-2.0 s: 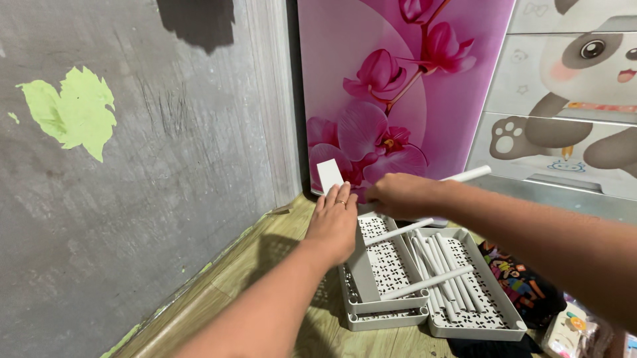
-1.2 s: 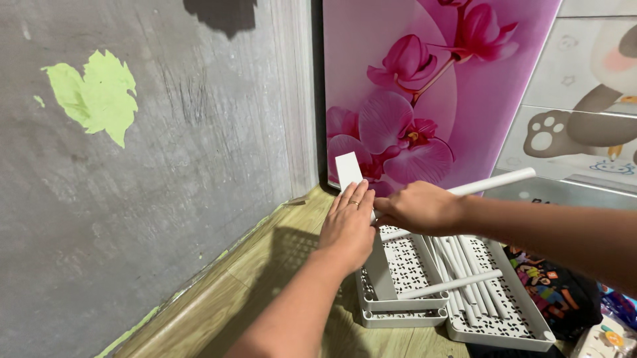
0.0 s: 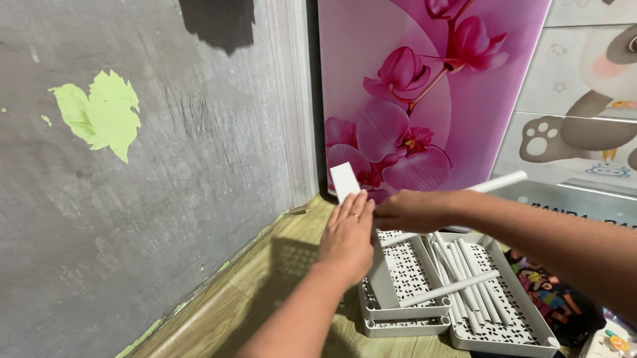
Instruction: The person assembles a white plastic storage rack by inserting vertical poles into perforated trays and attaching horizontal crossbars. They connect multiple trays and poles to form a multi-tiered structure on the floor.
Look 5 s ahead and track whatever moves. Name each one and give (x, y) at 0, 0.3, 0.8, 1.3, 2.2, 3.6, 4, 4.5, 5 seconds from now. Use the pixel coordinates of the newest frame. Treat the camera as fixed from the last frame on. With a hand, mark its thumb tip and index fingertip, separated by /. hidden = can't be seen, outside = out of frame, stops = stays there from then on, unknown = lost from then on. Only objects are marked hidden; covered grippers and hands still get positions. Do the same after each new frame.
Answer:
white perforated plastic tray: (370, 243) (373, 243) (374, 245) (376, 246) (372, 229) (373, 243) (382, 246) stops
white plastic pole: (453, 197) (460, 200) (458, 203) (461, 204) (472, 224) (464, 206) (480, 225) (485, 231) (489, 241)
white plastic pole: (450, 288) (450, 288) (450, 288) (450, 288) (445, 272) (465, 299) stops
white plastic pole: (408, 237) (408, 237) (408, 237) (408, 237) (429, 211) (474, 238) stops
left hand: (358, 237)/(367, 200) (366, 234)/(372, 201) (367, 235)/(374, 200) (385, 260)/(375, 202) (371, 264)/(381, 223) (363, 237)/(378, 216) (372, 249)/(386, 227) (371, 250)/(387, 227) (369, 254)/(383, 240)
right hand: (376, 224)/(379, 223) (384, 225)/(387, 226) (388, 229)/(380, 219) (396, 227)/(396, 227) (400, 254)/(403, 251) (394, 230)/(394, 223) (397, 244)/(401, 252) (393, 250)/(394, 247) (384, 256)/(392, 255)

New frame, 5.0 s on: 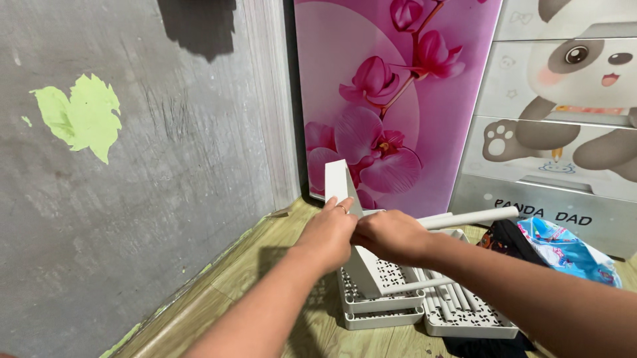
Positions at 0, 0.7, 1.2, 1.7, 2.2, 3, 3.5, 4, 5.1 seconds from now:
white perforated plastic tray: (352, 234) (354, 237) (354, 236) (353, 236) (344, 237) (345, 233) (355, 227) (349, 213) (329, 221)
white plastic pole: (438, 223) (442, 222) (444, 223) (444, 214) (464, 213) hidden hidden hidden hidden
white plastic pole: (428, 283) (428, 283) (428, 283) (431, 282) (422, 263) (425, 263) (428, 278) (485, 204) (430, 130)
white plastic pole: (423, 221) (423, 221) (423, 221) (403, 219) (385, 216) (387, 216) (410, 217) (425, 185) (438, 158)
left hand: (337, 240)/(349, 228) (342, 244)/(353, 232) (344, 243)/(353, 233) (345, 244)/(354, 228) (336, 239)/(345, 223) (332, 237)/(341, 225) (338, 229)/(345, 208) (302, 184)/(293, 163) (270, 204)/(265, 185)
right hand: (350, 241)/(358, 241) (358, 246)/(362, 241) (358, 248)/(364, 240) (376, 242)/(376, 238) (507, 201)/(506, 196) (471, 258)/(472, 256) (391, 246)/(382, 226) (410, 262)/(410, 254) (388, 242)/(388, 212)

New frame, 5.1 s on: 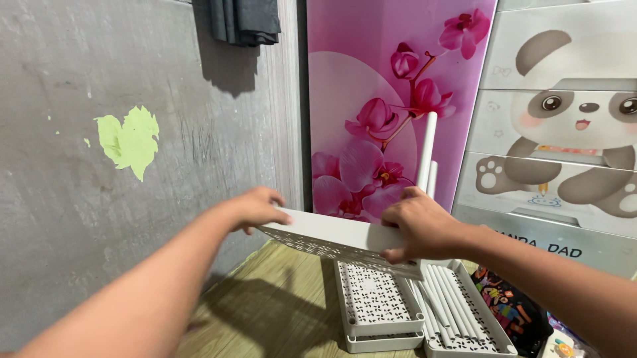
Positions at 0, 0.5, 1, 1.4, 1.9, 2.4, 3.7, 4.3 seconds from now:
white perforated plastic tray: (338, 239) (350, 272) (342, 298) (333, 292) (303, 303) (295, 302) (321, 287) (321, 286)
white plastic pole: (425, 164) (426, 198) (409, 208) (408, 218) (377, 229) (350, 223) (366, 215) (366, 215)
white plastic pole: (431, 187) (438, 283) (458, 311) (452, 331) (403, 336) (375, 299) (391, 263) (397, 270)
left hand: (287, 223)/(282, 207) (351, 251)/(366, 215) (316, 263)/(341, 237) (326, 218)/(328, 219) (317, 248)/(307, 237) (302, 244)/(293, 239) (330, 247)/(326, 233) (332, 246)/(331, 232)
right hand: (390, 257)/(390, 232) (364, 239)/(376, 233) (379, 231)/(365, 224) (359, 224)/(357, 221) (348, 237)/(344, 227) (355, 293)/(362, 297) (334, 273)/(333, 271) (334, 274)/(335, 269)

